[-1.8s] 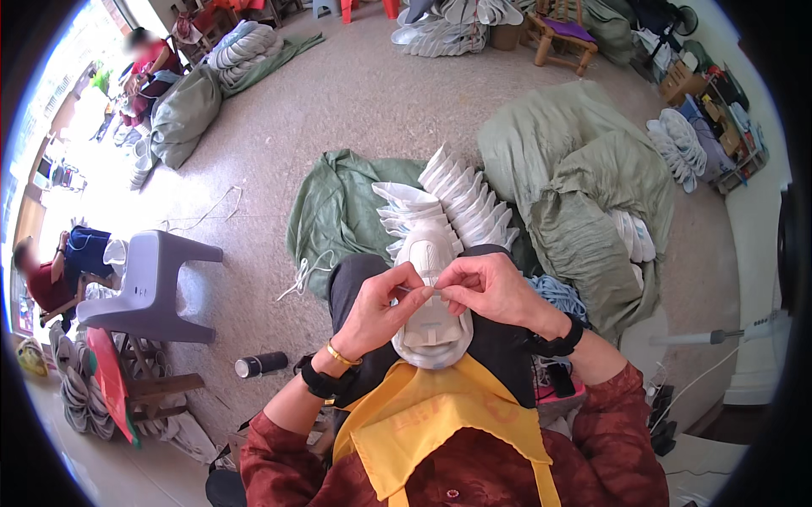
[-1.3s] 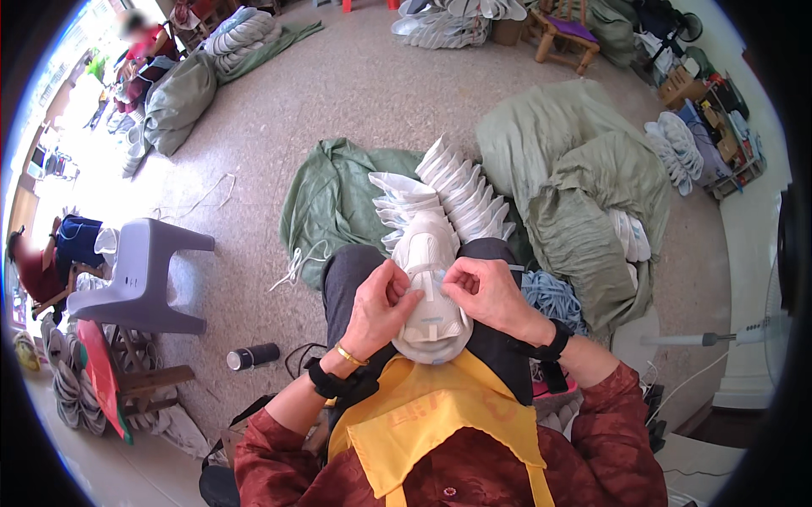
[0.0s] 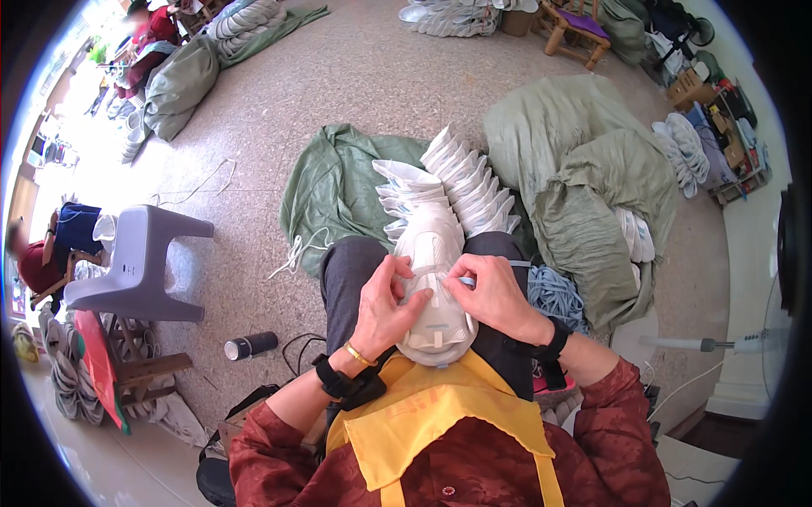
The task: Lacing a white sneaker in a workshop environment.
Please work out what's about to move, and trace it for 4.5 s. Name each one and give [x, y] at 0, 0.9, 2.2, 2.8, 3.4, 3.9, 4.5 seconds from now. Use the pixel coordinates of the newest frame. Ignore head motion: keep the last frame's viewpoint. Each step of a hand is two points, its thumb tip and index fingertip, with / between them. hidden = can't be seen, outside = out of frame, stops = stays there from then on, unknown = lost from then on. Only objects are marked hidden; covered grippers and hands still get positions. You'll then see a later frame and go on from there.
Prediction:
light blue shoelace: [466, 280] [466, 275] [451, 270] [430, 274] stops
left hand: [427, 294]/[407, 275] [429, 287]/[413, 273] [424, 282]/[419, 274] [359, 270]/[355, 269] [374, 273]/[376, 272] [316, 262]/[316, 262] [131, 271]/[130, 273]
right hand: [446, 279]/[455, 276] [451, 274]/[457, 274] [444, 273]/[448, 268] [479, 270]/[478, 261] [486, 264]/[484, 256] [574, 251]/[569, 245] [651, 256]/[644, 248]

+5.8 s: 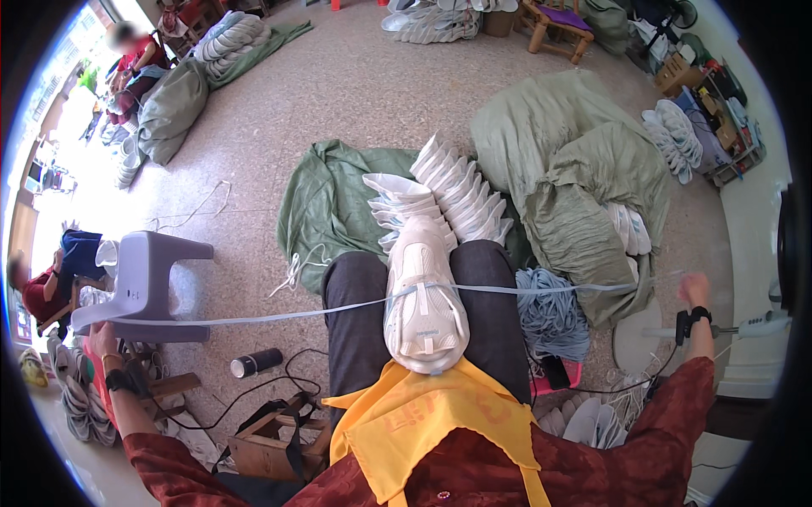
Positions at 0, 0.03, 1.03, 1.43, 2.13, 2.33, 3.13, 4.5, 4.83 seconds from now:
left hand: [98, 318]/[98, 317] [97, 314]/[97, 314] [381, 310]/[375, 307] [390, 294]/[385, 294] [392, 287]/[388, 285] [395, 285]/[391, 285] [394, 283]/[395, 277] [396, 284]/[387, 283] [394, 285]/[385, 281]
right hand: [684, 275]/[682, 280] [682, 272]/[680, 278] [451, 273]/[442, 269] [442, 275]/[432, 264] [439, 274]/[435, 267] [443, 275]/[439, 270] [439, 274]/[439, 269] stops

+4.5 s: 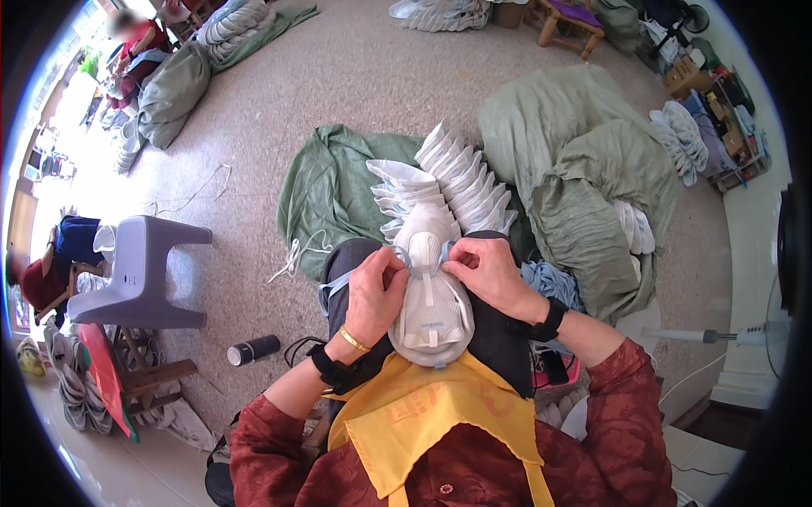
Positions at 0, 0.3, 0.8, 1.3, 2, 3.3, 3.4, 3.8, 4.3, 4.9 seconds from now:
left hand: [405, 272]/[396, 270] [403, 272]/[393, 268] [430, 281]/[403, 267] [435, 283]/[411, 257] [438, 283]/[413, 261] [433, 287]/[412, 266] [435, 286]/[409, 270] [421, 292]/[405, 272] [408, 302]/[401, 278] [407, 293]/[400, 273]
right hand: [446, 267]/[453, 260] [446, 267]/[451, 258] [449, 285]/[449, 261] [456, 275]/[451, 263] [455, 282]/[450, 267] [454, 279]/[452, 271] [454, 281]/[452, 272] [450, 290]/[451, 286] [454, 289]/[452, 283] [435, 309]/[436, 298]

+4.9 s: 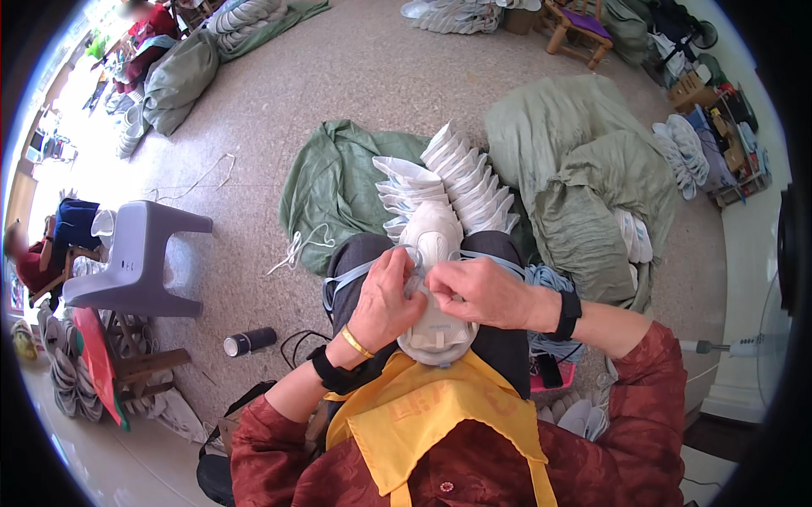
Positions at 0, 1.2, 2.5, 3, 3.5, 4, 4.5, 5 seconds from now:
left hand: [414, 288]/[407, 268] [412, 287]/[415, 267] [417, 300]/[423, 279] [420, 304]/[420, 284] [418, 306]/[423, 282] [412, 296]/[416, 281] [413, 295]/[418, 278] [410, 286]/[411, 278]
right hand: [442, 305]/[444, 293] [427, 282]/[432, 273] [427, 295]/[439, 286] stops

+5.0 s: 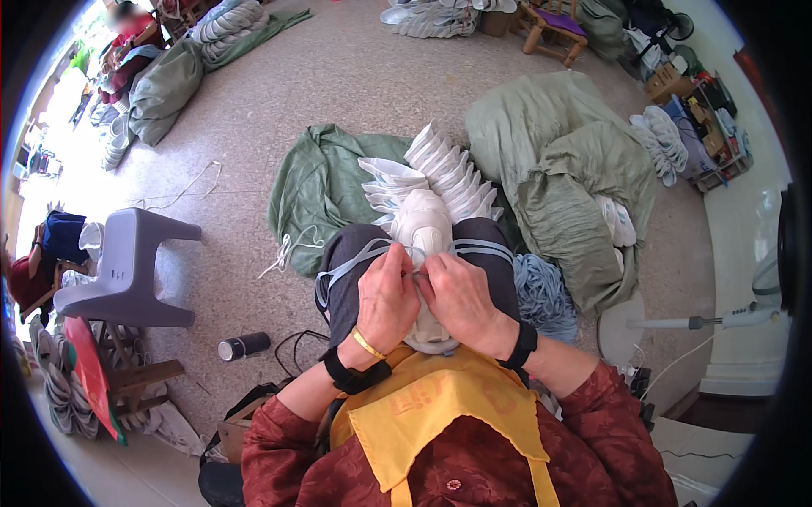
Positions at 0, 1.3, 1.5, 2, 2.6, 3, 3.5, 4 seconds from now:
light blue shoelace: [417, 259] [416, 259] [417, 258] [430, 267] [453, 272] [450, 250] [449, 243] [446, 242]
left hand: [403, 273]/[404, 264] [408, 270]/[404, 268] [412, 275]/[408, 268] [404, 267]/[405, 262] [441, 283]/[442, 277] [447, 262]/[444, 265] [446, 257]/[444, 257] [447, 256]/[443, 256]
right hand: [423, 278]/[429, 272] [430, 279]/[431, 270] [428, 277]/[429, 267] [460, 316]/[468, 313] [482, 284]/[481, 276] [467, 233]/[461, 218] [460, 231]/[452, 220] [454, 238]/[449, 229]

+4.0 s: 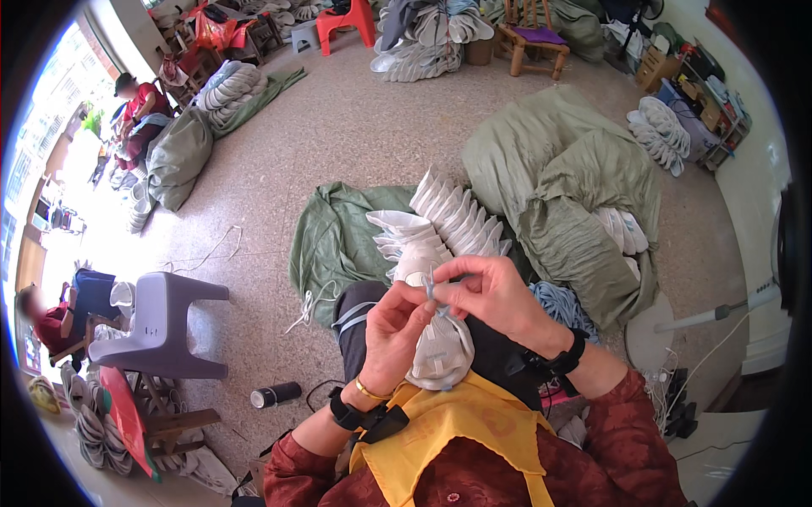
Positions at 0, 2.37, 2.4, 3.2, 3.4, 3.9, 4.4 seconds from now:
light blue shoelace: [431, 292] [457, 323] [456, 325] [419, 317] [419, 315] [424, 316] [427, 317]
left hand: [433, 304]/[429, 304] [421, 333]/[412, 321] [417, 339]/[407, 328] [264, 379]/[262, 389] [276, 376]/[271, 378] [406, 316]/[403, 311] [416, 317]/[409, 312]
right hand: [437, 287]/[435, 278] [758, 114]/[753, 129] [758, 114]/[753, 129] [477, 335]/[479, 331] [457, 317]/[460, 308] [444, 309]/[441, 302] [442, 304]/[443, 297]

